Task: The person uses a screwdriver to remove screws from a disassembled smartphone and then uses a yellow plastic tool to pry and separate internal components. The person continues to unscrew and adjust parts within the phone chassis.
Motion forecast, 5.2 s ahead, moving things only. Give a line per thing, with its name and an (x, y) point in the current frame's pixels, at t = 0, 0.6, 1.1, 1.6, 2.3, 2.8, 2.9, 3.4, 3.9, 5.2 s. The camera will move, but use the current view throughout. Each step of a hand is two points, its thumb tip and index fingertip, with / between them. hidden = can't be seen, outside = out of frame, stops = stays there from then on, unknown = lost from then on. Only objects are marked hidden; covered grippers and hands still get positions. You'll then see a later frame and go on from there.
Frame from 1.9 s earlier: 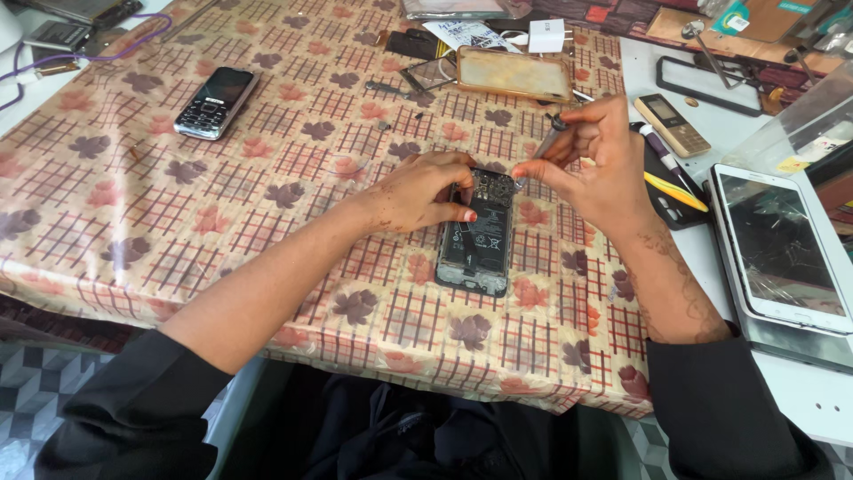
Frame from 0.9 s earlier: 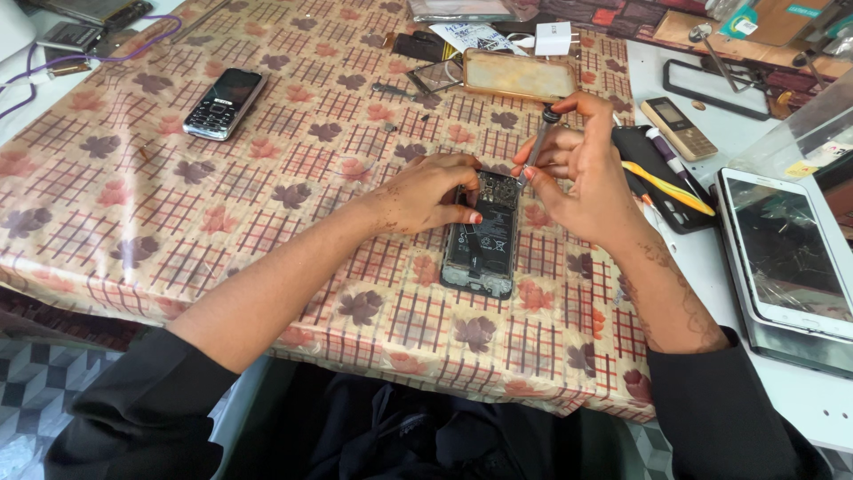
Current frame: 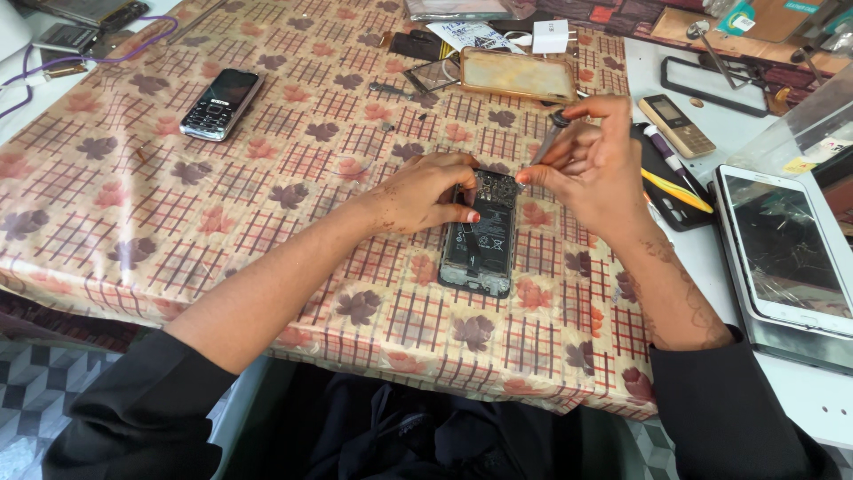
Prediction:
silver precision screwdriver: (545, 144) (551, 150) (533, 149) (537, 140) (572, 136) (556, 127) stops
left hand: (477, 222)/(463, 202) (475, 223)/(467, 199) (469, 221)/(502, 201) (472, 223)/(505, 203) (471, 214)/(506, 210) (487, 217)/(514, 189) (488, 214)/(512, 195) (514, 204)/(507, 194) (502, 206)/(513, 193) (483, 199)/(515, 194)
right hand: (526, 168)/(574, 113) (549, 158)/(580, 112) (512, 171)/(560, 116) (530, 162)/(561, 110) (556, 151)/(601, 96) (544, 168)/(576, 87) (542, 169)/(567, 84) stops

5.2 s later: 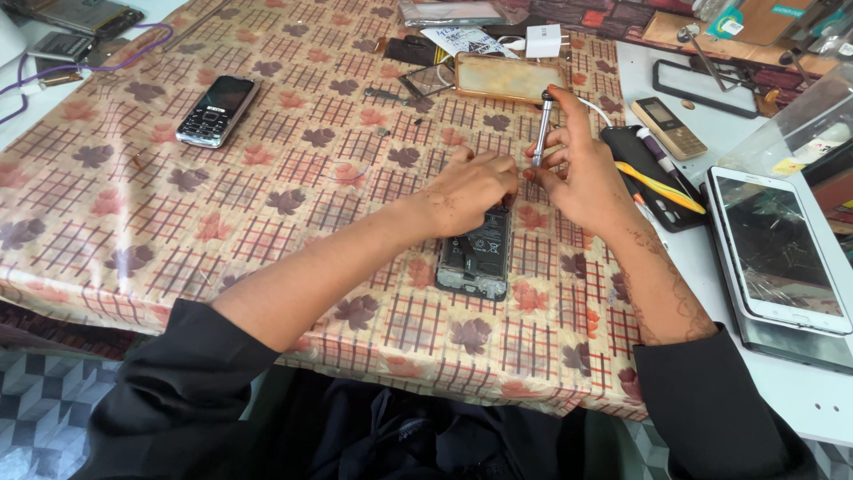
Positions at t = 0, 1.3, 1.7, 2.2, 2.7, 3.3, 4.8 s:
silver precision screwdriver: (542, 131) (555, 126) (554, 116) (493, 117) (484, 110) (500, 115) (480, 121)
left hand: (476, 202)/(507, 196) (452, 230)/(461, 146) (463, 230)/(466, 173) (463, 225)/(475, 179) (458, 225)/(477, 179) (460, 225)/(474, 178) (467, 224)/(478, 148)
right hand: (533, 175)/(551, 90) (537, 157)/(573, 84) (526, 143)/(578, 76) (474, 144)/(511, 68) (481, 154)/(498, 58) (469, 154)/(523, 76) (481, 150)/(498, 74)

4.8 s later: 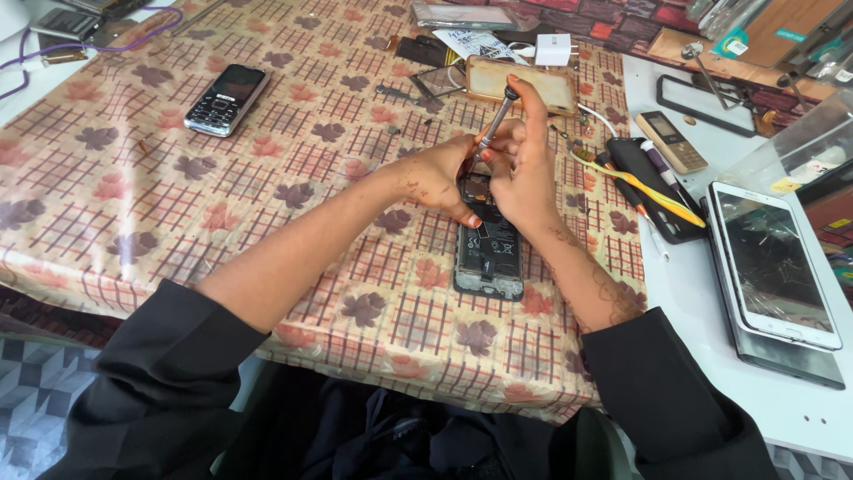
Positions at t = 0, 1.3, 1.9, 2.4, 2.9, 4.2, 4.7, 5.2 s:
silver precision screwdriver: (493, 127) (496, 129) (502, 125) (502, 124) (491, 129) (500, 129) (512, 127) (494, 144)
left hand: (474, 228)/(488, 154) (473, 230)/(481, 171) (470, 228)/(474, 173) (466, 227)/(468, 168) (466, 227)/(467, 161) (463, 225)/(465, 165) (467, 181)/(466, 171) (444, 186)/(440, 165)
right hand: (492, 155)/(514, 82) (480, 143)/(514, 88) (494, 139)/(529, 77) (492, 138)/(524, 78) (480, 144)/(508, 95) (494, 145)/(515, 87) (505, 148)/(532, 86) (489, 161)/(507, 96)

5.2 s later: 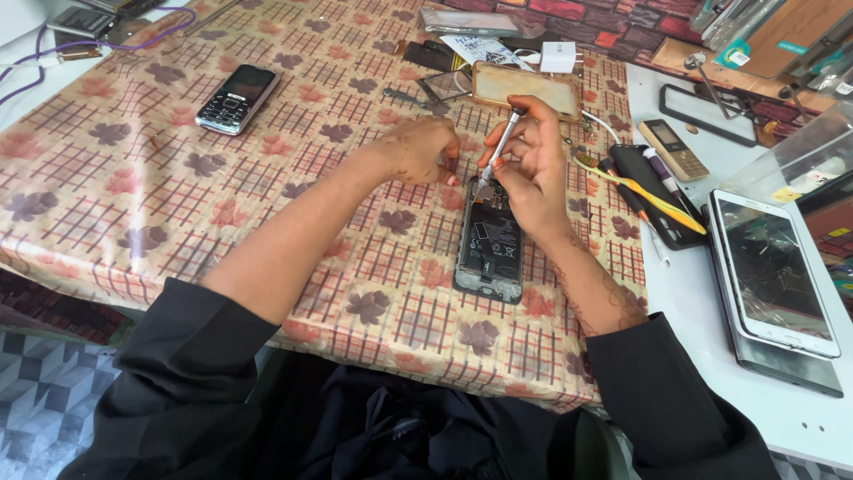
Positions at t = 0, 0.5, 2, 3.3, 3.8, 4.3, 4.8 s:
left hand: (449, 187)/(445, 166) (482, 202)/(479, 164) (476, 178)/(477, 158) (471, 254)/(493, 158) (472, 252)/(491, 164) (473, 250)/(478, 190) (474, 251)/(490, 170)
right hand: (495, 162)/(514, 99) (499, 159)/(520, 99) (494, 163)/(512, 112) (493, 161)/(510, 110) (495, 161)/(510, 106) (486, 156)/(518, 111) (496, 149)/(533, 103)

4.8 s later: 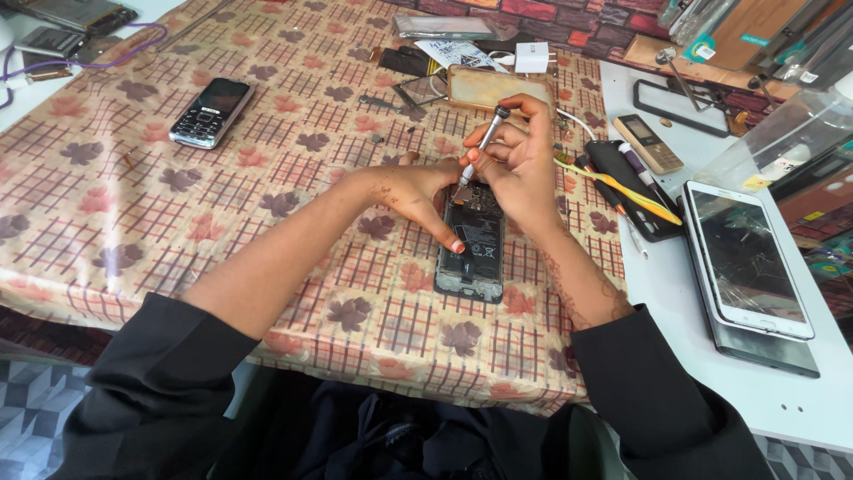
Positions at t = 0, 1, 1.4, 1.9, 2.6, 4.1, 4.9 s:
silver precision screwdriver: (484, 145) (469, 148) (461, 151) (462, 147) (466, 146) stops
left hand: (453, 253)/(467, 172) (451, 251)/(455, 187) (451, 251)/(455, 191) (452, 252)/(456, 210) (448, 252)/(461, 188) (426, 160)/(428, 157) (443, 222)/(438, 189)
right hand: (469, 151)/(502, 105) (454, 159)/(480, 113) (444, 168)/(472, 113) (452, 162)/(472, 110) (455, 157)/(480, 102) (457, 157)/(478, 96) (466, 153)/(481, 98)

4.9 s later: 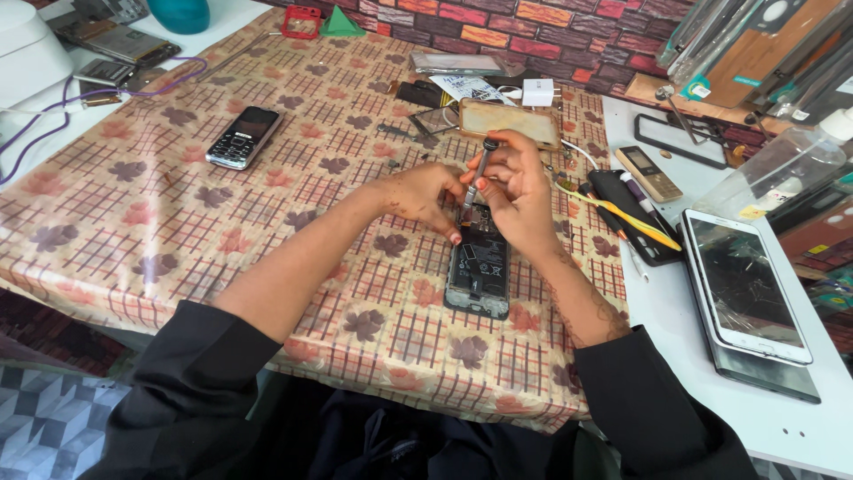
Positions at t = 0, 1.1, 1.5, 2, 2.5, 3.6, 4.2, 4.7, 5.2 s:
silver precision screwdriver: (480, 172) (474, 173) (473, 174) (473, 172) (473, 175) (486, 164) (538, 159) stops
left hand: (452, 245)/(448, 213) (468, 257)/(474, 196) (468, 260)/(477, 187) (446, 247)/(454, 204) (446, 249)/(462, 200) (455, 230)/(458, 215) (432, 203)/(439, 195) (424, 205)/(433, 199) (419, 197)/(428, 188)
right hand: (475, 180)/(491, 132) (466, 183)/(481, 135) (462, 189)/(492, 132) (465, 191)/(481, 137) (460, 192)/(484, 141) (482, 173)/(508, 121) (538, 163)/(561, 121) (536, 168)/(557, 126) (537, 168)/(555, 125)

